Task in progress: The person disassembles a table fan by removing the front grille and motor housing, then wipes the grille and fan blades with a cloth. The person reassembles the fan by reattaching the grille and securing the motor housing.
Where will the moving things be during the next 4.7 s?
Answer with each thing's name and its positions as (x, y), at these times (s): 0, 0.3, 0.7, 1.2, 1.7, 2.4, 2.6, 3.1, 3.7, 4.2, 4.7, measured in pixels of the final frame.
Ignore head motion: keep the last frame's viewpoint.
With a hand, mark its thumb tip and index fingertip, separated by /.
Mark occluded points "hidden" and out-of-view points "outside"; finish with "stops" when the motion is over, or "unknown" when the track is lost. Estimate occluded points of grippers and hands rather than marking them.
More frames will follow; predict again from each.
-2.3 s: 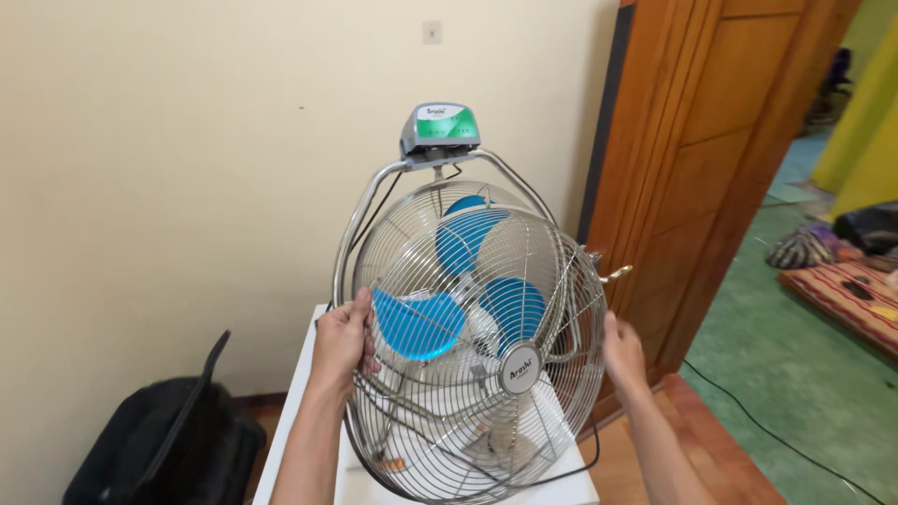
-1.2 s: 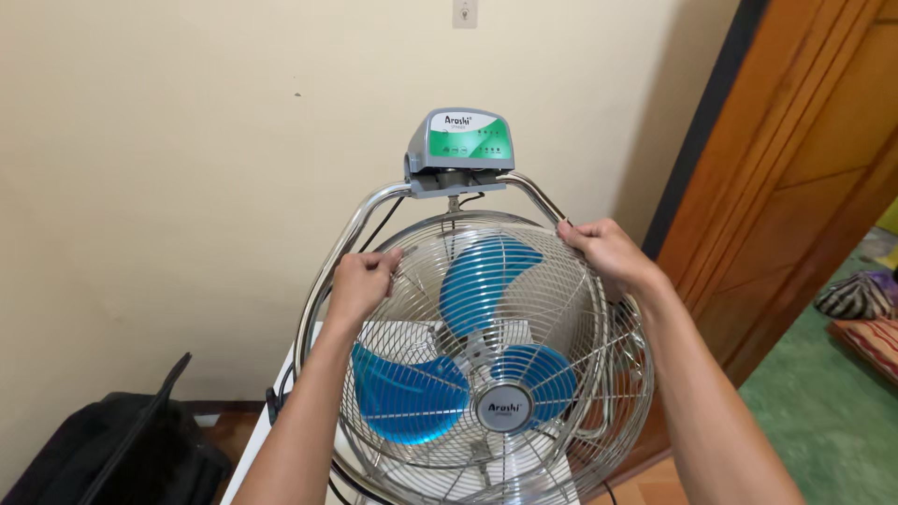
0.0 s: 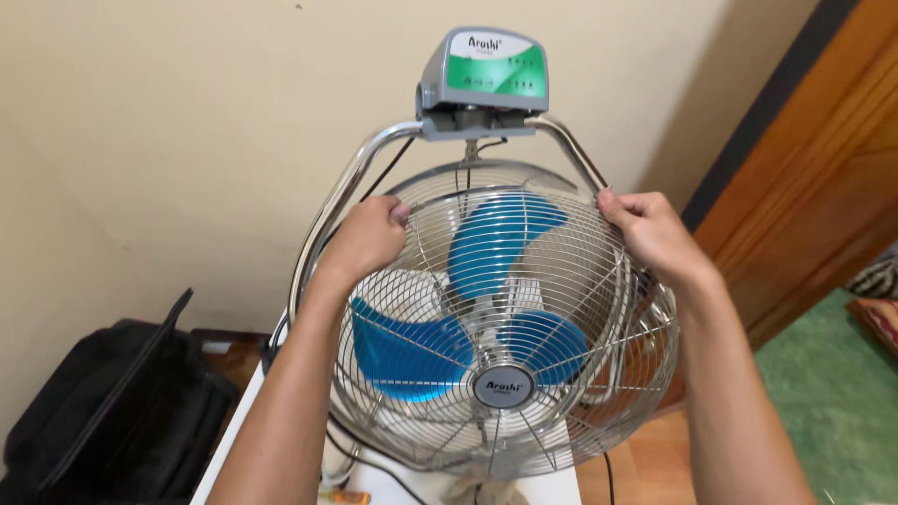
round wire front grille: (502, 353) (519, 386) outside outside outside outside outside outside outside (460, 499) (459, 493)
off-white cleaning cloth: (484, 491) (484, 491) (484, 491) (484, 491) (484, 491) (510, 476) (531, 448) (440, 335) (482, 338) (491, 242) (383, 286)
left hand: (403, 210)/(401, 217) (399, 238)/(402, 248) (348, 374)/(362, 377) outside outside outside outside outside/(347, 476) outside/(370, 459) outside/(393, 442) outside/(393, 435)
right hand: (597, 197)/(595, 229) (648, 237)/(641, 276) outside outside outside (507, 471)/(508, 479) (527, 427)/(539, 436) (420, 348)/(426, 331) (496, 346)/(493, 331) (493, 270)/(484, 254) (391, 339)/(374, 322)

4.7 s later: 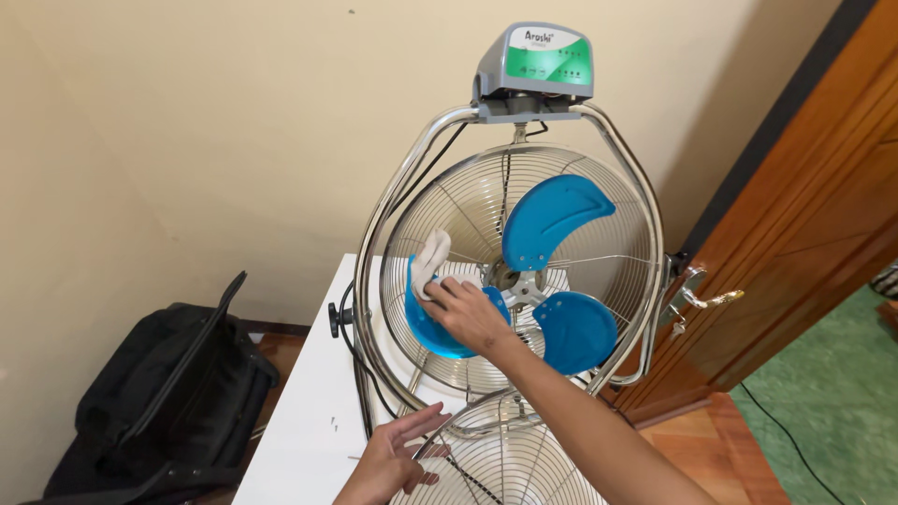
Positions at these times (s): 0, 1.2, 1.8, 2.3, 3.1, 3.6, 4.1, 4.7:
round wire front grille: (505, 463) (517, 462) (514, 464) (516, 464) (520, 457) (518, 452) (520, 448) (514, 440)
off-white cleaning cloth: (429, 262) (459, 220) (528, 261) (558, 239) (570, 252) (557, 272) (544, 297) (613, 301)
left hand: (415, 472)/(439, 407) (436, 468)/(438, 373) (444, 442)/(433, 349) (449, 430)/(445, 338) (460, 408)/(451, 313) (473, 394)/(474, 302) (465, 384)/(464, 287) (459, 372)/(452, 292)
right hand: (437, 315)/(420, 298) (466, 260)/(451, 249) (546, 274)/(547, 259) (559, 247)/(566, 230) (577, 257)/(584, 242) (564, 291)/(574, 271) (550, 310)/(556, 289) (600, 311)/(613, 311)

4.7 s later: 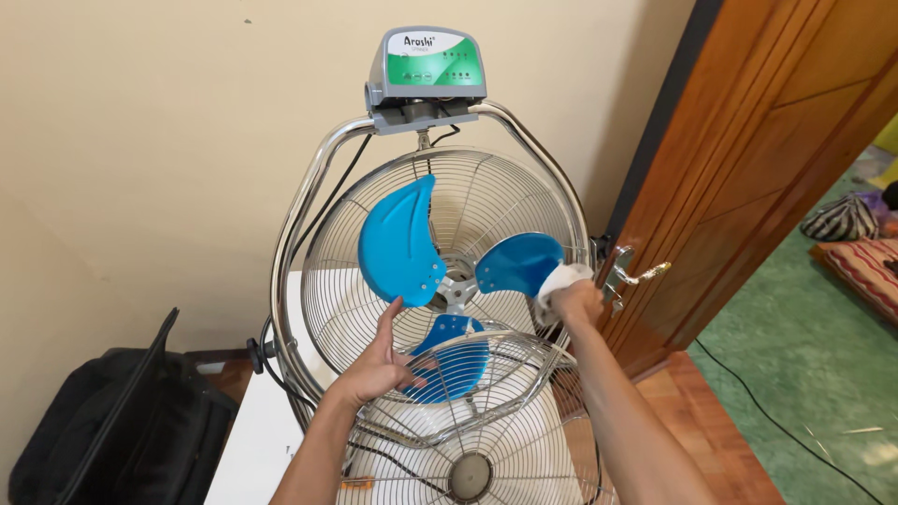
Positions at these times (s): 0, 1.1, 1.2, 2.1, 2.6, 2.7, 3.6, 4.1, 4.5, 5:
round wire front grille: (470, 442) (469, 441) (472, 445) (476, 444) (502, 449) (490, 454) (488, 503) outside outside outside
off-white cleaning cloth: (560, 288) (379, 314) (411, 288) (433, 185) (488, 165) (533, 160) (524, 342) (535, 479) stops
left hand: (409, 382)/(396, 301) (413, 391)/(404, 316) (412, 389)/(399, 316) (432, 434)/(462, 379) (427, 436)/(462, 377) (428, 437)/(463, 377) (425, 463)/(462, 401) outside/(431, 467) outside/(377, 495) (461, 444)/(417, 417)
right hand: (550, 298)/(563, 296) (414, 319)/(404, 309) (434, 294)/(425, 286) (448, 202)/(445, 194) (514, 170)/(506, 152) (559, 180)/(560, 160) (541, 337)/(531, 338) (584, 373)/(566, 375) outside/(617, 480) outside

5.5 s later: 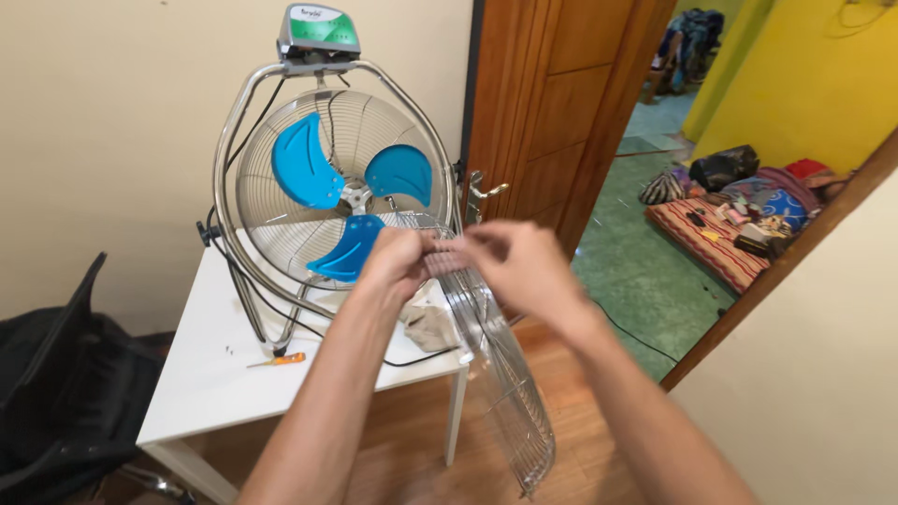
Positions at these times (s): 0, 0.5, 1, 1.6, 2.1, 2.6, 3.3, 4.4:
round wire front grille: (491, 358) (432, 336) (383, 289) (397, 258) (405, 220) (382, 202) (367, 185) (358, 187)
left hand: (431, 239)/(444, 238) (359, 252)/(381, 258) (280, 208)/(291, 218) (323, 158)/(328, 197) (260, 182)/(278, 210) (234, 173)/(246, 197) (252, 138)/(257, 145) (259, 129)/(251, 142)
right hand: (467, 248)/(472, 236) (489, 186)/(483, 187) (421, 160)/(443, 190) (360, 146)/(378, 152) (490, 140)/(481, 149) (434, 101)/(439, 120) (429, 102)/(436, 120) (419, 107)/(424, 125)

